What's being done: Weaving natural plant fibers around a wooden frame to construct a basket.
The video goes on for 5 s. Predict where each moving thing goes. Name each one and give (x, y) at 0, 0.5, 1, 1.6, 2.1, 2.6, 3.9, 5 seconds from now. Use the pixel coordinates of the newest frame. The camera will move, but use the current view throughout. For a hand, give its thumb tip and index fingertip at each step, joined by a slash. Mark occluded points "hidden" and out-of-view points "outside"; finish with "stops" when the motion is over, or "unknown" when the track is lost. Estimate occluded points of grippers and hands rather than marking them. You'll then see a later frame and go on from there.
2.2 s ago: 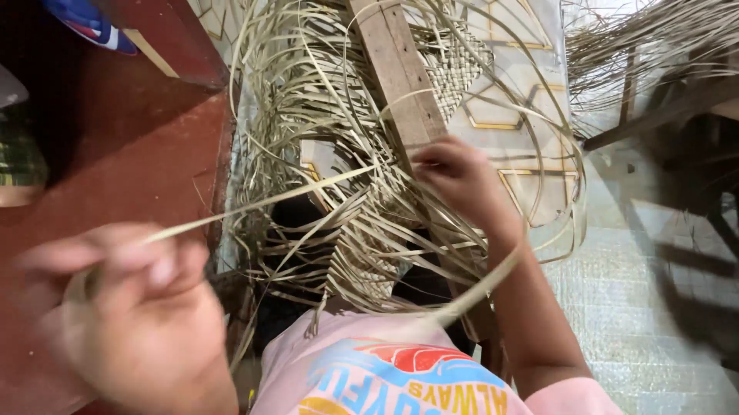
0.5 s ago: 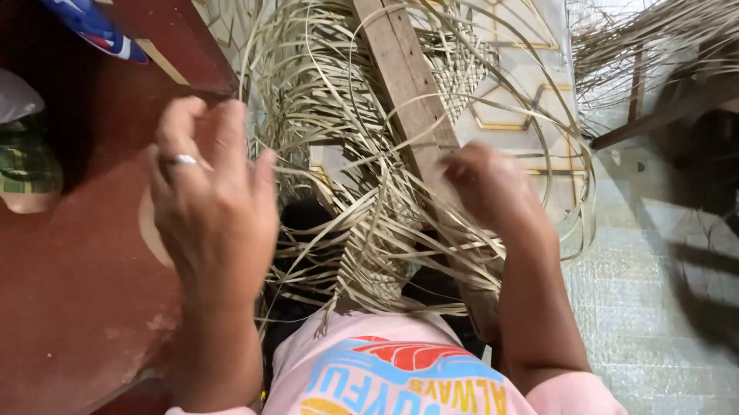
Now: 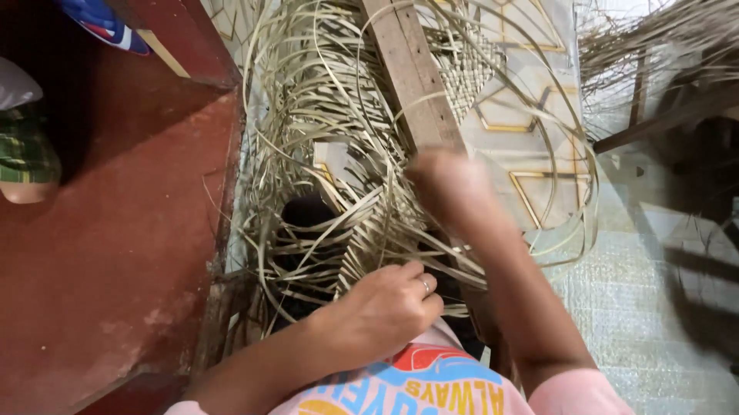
woven palm-fiber piece with loose strands: (379, 184) (390, 186) (399, 201) (404, 218) (380, 192) stops
left hand: (417, 303)/(419, 312) (381, 162)/(394, 152) (393, 170)/(396, 160) (399, 172)/(399, 183) (352, 208)/(352, 208) (301, 209)/(297, 216) (217, 213)/(227, 210) (299, 235)/(302, 232)
right hand: (414, 191)/(405, 193) (411, 169)/(411, 166) (414, 165)/(412, 163) (412, 171)/(407, 167) (398, 185)/(389, 176) (404, 210)/(403, 211) (457, 313)/(435, 313) (464, 192)/(458, 188)

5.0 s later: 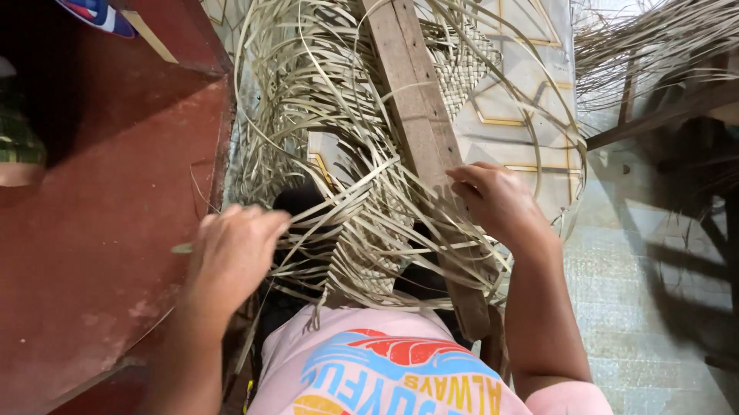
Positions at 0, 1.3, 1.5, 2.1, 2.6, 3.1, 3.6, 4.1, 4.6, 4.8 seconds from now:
left hand: (289, 228)/(293, 224) (332, 153)/(330, 142) (383, 171)/(373, 182) (369, 177)/(358, 180) (372, 181)/(371, 181) (360, 175)/(373, 183) (375, 177)/(371, 187) (374, 175)/(371, 183) (364, 189)/(356, 187) (358, 190)/(354, 185)
right hand: (458, 186)/(452, 181) (383, 171)/(389, 166) (389, 168)/(387, 158) (397, 160)/(393, 160) (379, 173)/(373, 161) (390, 135)/(392, 131) (378, 149)/(375, 140) (379, 155)/(376, 147) (377, 174)/(367, 173) (379, 169)/(371, 174)

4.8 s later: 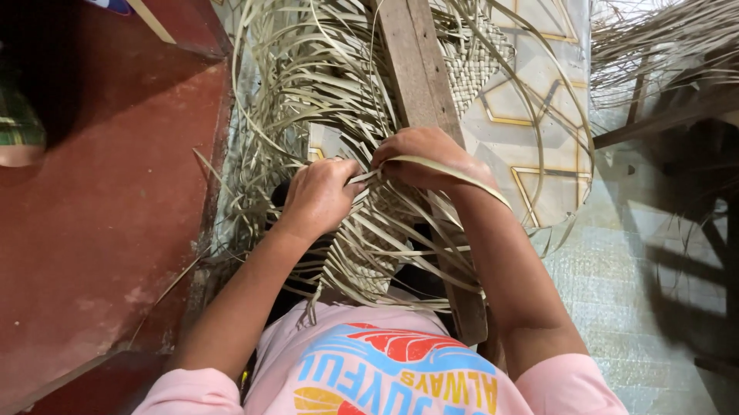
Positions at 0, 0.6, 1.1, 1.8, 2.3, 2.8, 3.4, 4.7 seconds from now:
woven palm-fiber piece with loose strands: (379, 190) (379, 187) (389, 185) (386, 183) (394, 185) (386, 189) (391, 183) (394, 177)
left hand: (363, 188)/(358, 182) (354, 195)/(349, 188) (381, 173)/(372, 171) (366, 170)/(375, 166) (382, 174)/(376, 175) (382, 165)/(374, 178) (383, 167)/(379, 170) (389, 164)/(383, 172)
right hand: (385, 168)/(376, 172) (387, 164)/(376, 168) (387, 168)/(380, 163) (387, 146)/(384, 143) (385, 151)/(383, 146) (402, 183)/(400, 178) (396, 183)/(410, 191) (403, 152)/(410, 157)

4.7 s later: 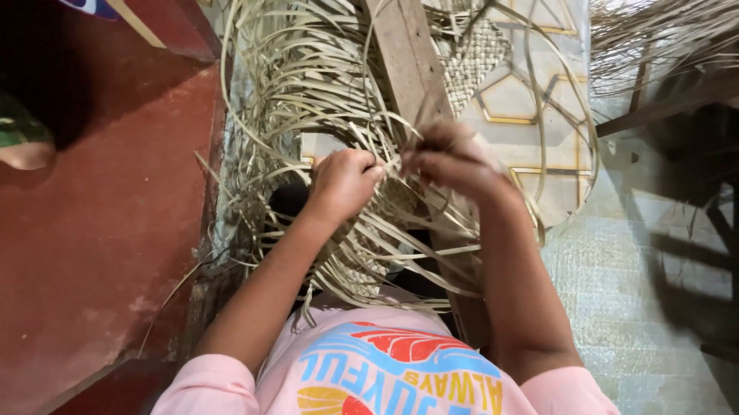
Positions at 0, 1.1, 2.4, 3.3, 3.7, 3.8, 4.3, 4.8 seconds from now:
woven palm-fiber piece with loose strands: (387, 187) (392, 184) (392, 186) (395, 205) (402, 195) (402, 195) (389, 185) (396, 189)
left hand: (381, 173)/(376, 181) (386, 169)/(387, 170) (388, 170)/(377, 179) (391, 166)/(390, 175) (387, 175)/(391, 169) (382, 173)/(387, 167) (383, 169)/(377, 174) (396, 162)/(392, 169)
right hand: (394, 162)/(401, 166) (400, 154)/(397, 163) (406, 181)/(404, 177) (411, 170)/(413, 169) (405, 156)/(408, 155) (398, 152)/(403, 152) (383, 128)/(383, 123) (427, 142)/(430, 144)

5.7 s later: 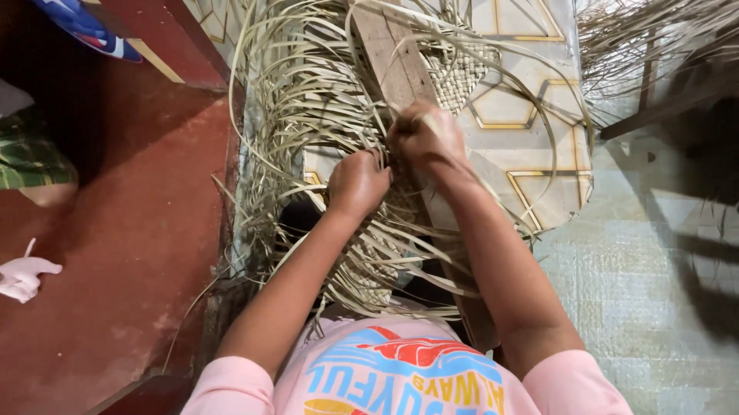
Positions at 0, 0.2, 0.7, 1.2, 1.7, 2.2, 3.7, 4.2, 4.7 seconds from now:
woven palm-fiber piece with loose strands: (393, 194) (393, 193) (395, 193) (389, 197) (388, 208) (391, 189) (392, 174) (392, 179) (377, 168)
wooden plank frame: (411, 98) (411, 98) (411, 98) (411, 98) (411, 98) (411, 98) (411, 98) (433, 118) (414, 105)
left hand: (391, 173)/(384, 179) (394, 173)/(382, 183) (388, 173)/(376, 188) (395, 161)/(387, 176) (400, 160)/(391, 168) (380, 45)/(381, 44) (421, 174)/(419, 183) (395, 128)/(423, 109) (411, 205)/(407, 170)
right hand: (399, 139)/(400, 139) (396, 120)/(409, 118) (397, 143)/(402, 144) (441, 164)/(434, 144) (429, 250)/(419, 227) (570, 221)/(577, 219) outside (447, 171)/(452, 155) (413, 179)/(431, 107)

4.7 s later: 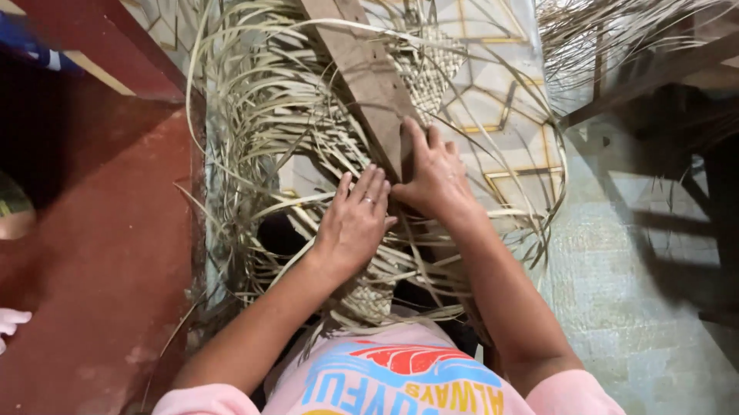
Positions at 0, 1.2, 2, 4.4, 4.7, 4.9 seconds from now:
woven palm-fiber piece with loose strands: (358, 184) (376, 213) (382, 227) (399, 179) (394, 201) (386, 199)
wooden plank frame: (393, 121) (443, 137) stops
left hand: (396, 219)/(389, 184) (409, 238)/(413, 205) (418, 261)/(422, 243) (464, 240)/(450, 248) (350, 67)/(353, 43) (366, 78)/(363, 19)
right hand: (396, 193)/(408, 119) (595, 293)/(598, 284) (457, 319)/(449, 295) unknown

